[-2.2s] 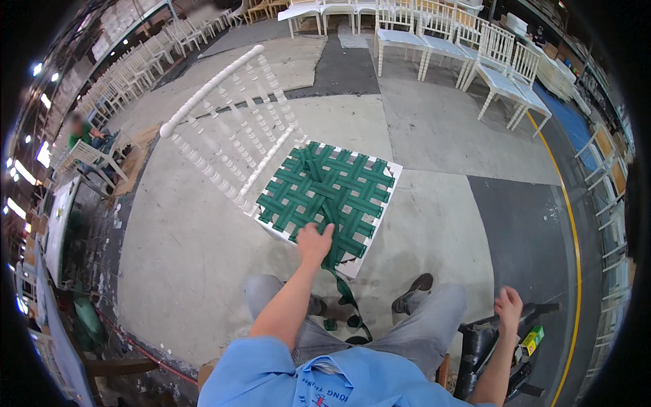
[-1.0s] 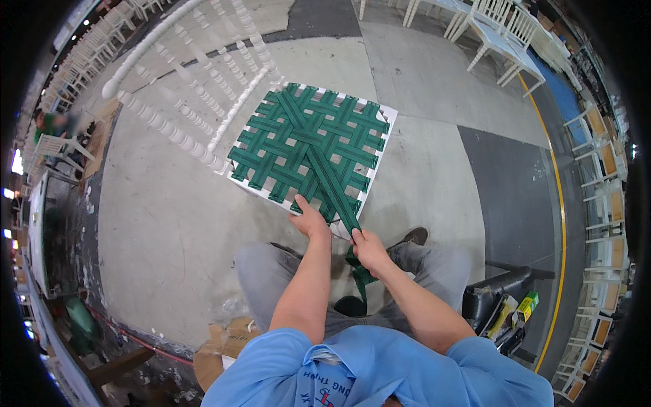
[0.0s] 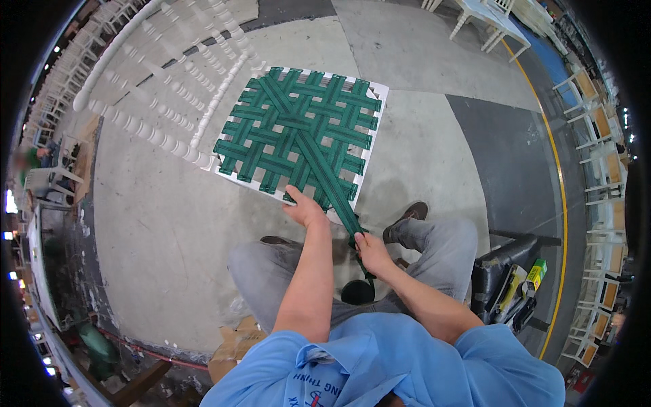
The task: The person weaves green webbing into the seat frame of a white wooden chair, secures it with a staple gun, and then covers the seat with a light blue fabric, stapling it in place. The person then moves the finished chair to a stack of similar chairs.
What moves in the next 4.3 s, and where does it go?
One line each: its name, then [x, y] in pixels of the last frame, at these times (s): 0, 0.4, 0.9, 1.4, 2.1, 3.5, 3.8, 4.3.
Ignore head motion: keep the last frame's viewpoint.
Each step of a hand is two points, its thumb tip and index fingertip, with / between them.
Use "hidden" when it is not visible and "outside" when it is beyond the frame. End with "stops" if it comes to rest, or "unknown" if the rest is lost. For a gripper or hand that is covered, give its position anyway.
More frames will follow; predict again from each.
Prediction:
green webbing strap with roll: [357, 236] [358, 233] [350, 225] [339, 232] [356, 228] [349, 242] [351, 224] [325, 212]
yellow pneumatic staple gun: [511, 287] [511, 287] [511, 287] [511, 287] [523, 287] [349, 223] [359, 218] [368, 216]
left hand: [286, 184]/[285, 194] [289, 184]/[289, 195] [355, 221]/[341, 236] [337, 218]/[323, 232] [357, 224]/[342, 234] [361, 229]/[352, 234] [361, 222]/[353, 228] [327, 171]/[335, 179]
right hand: [357, 231]/[359, 246] [353, 229]/[357, 241] [345, 226]/[342, 234] [387, 223]/[387, 212] [516, 286]/[524, 275] [340, 211]/[351, 210] [353, 200]/[358, 199] [360, 205]/[367, 206]

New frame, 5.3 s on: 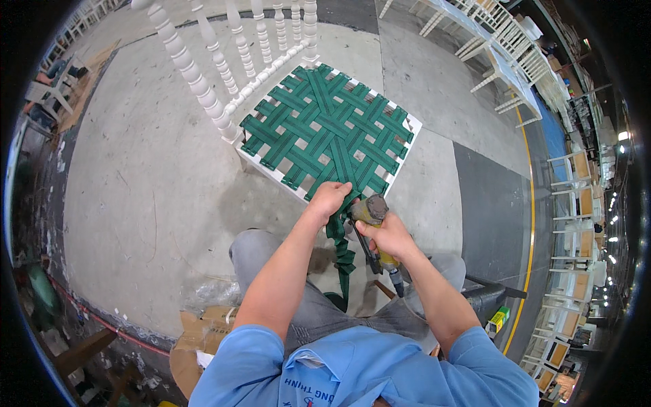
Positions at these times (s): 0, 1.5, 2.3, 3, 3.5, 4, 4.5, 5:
white wooden chair with green webbed seat: [315, 117] [315, 117] [315, 117] [315, 117] [315, 117] [315, 117] [315, 117] [342, 129]
green webbing strap with roll: [338, 224] [343, 245] [341, 226] [347, 223] [347, 233] [388, 249] [391, 245] [357, 238]
yellow pneumatic staple gun: [374, 230] [497, 321] stops
red and white handled scissors: hidden [458, 357] [472, 253] [429, 225] [435, 238] [523, 278] [486, 344] hidden
left hand: [351, 182]/[356, 193] [352, 222]/[341, 214] [353, 188]/[352, 200] [359, 186]/[358, 197] [360, 196]/[361, 206] [390, 247]/[388, 250] [392, 233]/[384, 221] [338, 230]/[338, 224]
right hand: [357, 223]/[363, 224] [449, 357]/[455, 360] [416, 252]/[420, 227] [383, 226]/[374, 209] [368, 226]/[367, 209] [480, 265]/[486, 265] [483, 335]/[489, 335] [440, 164]/[440, 158]

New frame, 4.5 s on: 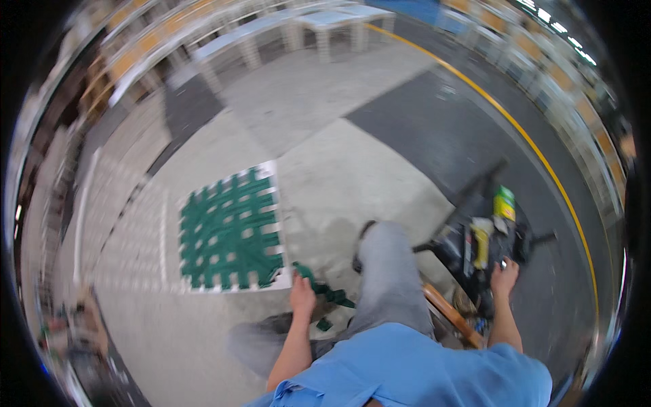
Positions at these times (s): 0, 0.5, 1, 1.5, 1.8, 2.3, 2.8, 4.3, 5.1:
white wooden chair with green webbed seat: [209, 234] [214, 241] [213, 249] [229, 253] [238, 256] [236, 250] [232, 257] stops
green webbing strap with roll: [313, 282] [291, 295] [289, 308] [299, 326] [284, 345] [249, 337] [258, 319] [289, 279] [276, 276]
red and white handled scissors: [503, 267] hidden hidden hidden hidden [483, 309] stops
left hand: [302, 276]/[294, 269] [271, 303]/[269, 298] [267, 313]/[265, 308] [279, 329]/[282, 323] [267, 336]/[273, 329] [239, 333]/[235, 313] [202, 300]/[205, 293] [237, 275]/[242, 282] [184, 256]/[186, 257]
right hand: [491, 261]/[500, 253] [297, 182]/[297, 176] [271, 212]/[277, 211] [305, 269]/[309, 263] [318, 267]/[317, 266] [305, 271]/[310, 254] [311, 329]/[312, 331] [240, 264]/[239, 279] [310, 279]/[315, 251]

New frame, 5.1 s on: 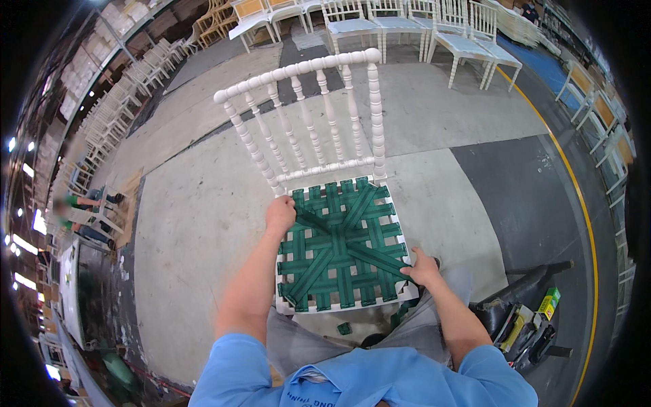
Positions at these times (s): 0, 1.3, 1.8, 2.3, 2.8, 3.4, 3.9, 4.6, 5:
green webbing strap with roll: [371, 256] [352, 268] [344, 268] [343, 261] [353, 254] [354, 253] [371, 263] [357, 258] [363, 259]
yellow pneumatic staple gun: [517, 328] [517, 328] [517, 328] [517, 328] [517, 328] [517, 328] [517, 328] [528, 300] [434, 202]
left hand: [290, 200]/[290, 202] [302, 222]/[302, 216] [297, 226]/[299, 227] [300, 226]/[299, 224] [291, 215]/[284, 208] [299, 217]/[294, 209] [294, 215]/[287, 209] [304, 211]/[299, 203] [302, 214]/[296, 207]
right hand: [399, 273]/[410, 251] [308, 229]/[303, 223] [302, 224]/[299, 220] [303, 219]/[301, 216] [299, 202]/[299, 203] [293, 201]/[294, 198] [439, 244]/[440, 242] [518, 329]/[529, 316] [430, 205]/[431, 190]

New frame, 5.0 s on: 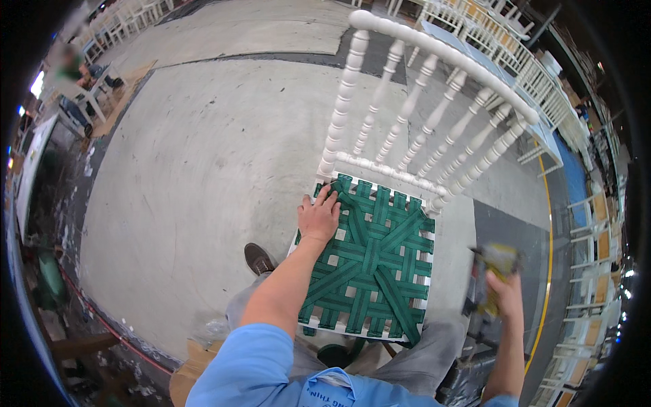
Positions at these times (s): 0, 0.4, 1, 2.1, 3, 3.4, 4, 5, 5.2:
white wooden chair with green webbed seat: [376, 229] [376, 229] [376, 229] [376, 229] [376, 229] [376, 229] [372, 213] [361, 202] [361, 202]
green webbing strap with roll: [392, 293] [388, 291] [387, 289] [385, 285] [394, 290] [404, 287] [404, 287] [384, 355] [378, 348]
yellow pneumatic staple gun: [492, 280] [359, 195] [354, 193] [353, 192] [503, 314] [492, 406] [474, 391] stops
left hand: [339, 204]/[336, 192] [342, 206]/[339, 193] [341, 206]/[339, 194] [338, 213]/[337, 201] [328, 195]/[329, 187] [342, 247]/[342, 247] [356, 299]/[360, 306] [377, 299]/[387, 313] [378, 319]/[385, 335]
right hand: [485, 279]/[489, 263] [351, 189]/[357, 187] [342, 186]/[352, 188] [340, 190]/[349, 191] [496, 300]/[498, 293] [498, 391]/[494, 391] [495, 375]/[495, 378] [370, 363]/[366, 365] [394, 325]/[387, 324]

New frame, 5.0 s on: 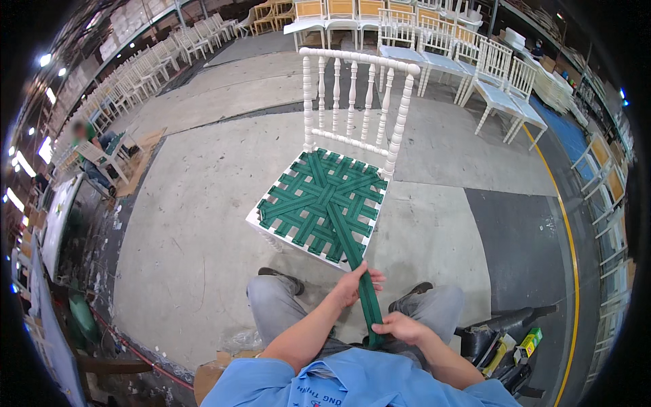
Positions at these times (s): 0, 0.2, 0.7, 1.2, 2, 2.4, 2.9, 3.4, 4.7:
green webbing strap with roll: [366, 290] [360, 285] [350, 272] [360, 263] [359, 274] [354, 269] [357, 282] [358, 279] [352, 274]
yellow pneumatic staple gun: [500, 352] [500, 352] [500, 352] [500, 352] [500, 352] [500, 352] [500, 352] [495, 352] [367, 256]
left hand: [365, 260]/[379, 274] [369, 277]/[381, 294] [353, 272]/[362, 282] [320, 236]/[320, 254] [319, 234]/[321, 252] [365, 272]/[354, 284] [354, 274]/[340, 284] [362, 275]/[347, 284] [367, 277]/[361, 284]
right hand: [370, 320]/[369, 326] [388, 284]/[386, 289] [347, 237]/[344, 248] [358, 269]/[355, 280] [359, 280]/[359, 292] [353, 280]/[351, 289] [374, 276]/[377, 270] [491, 358]/[496, 358] [359, 254]/[366, 255]

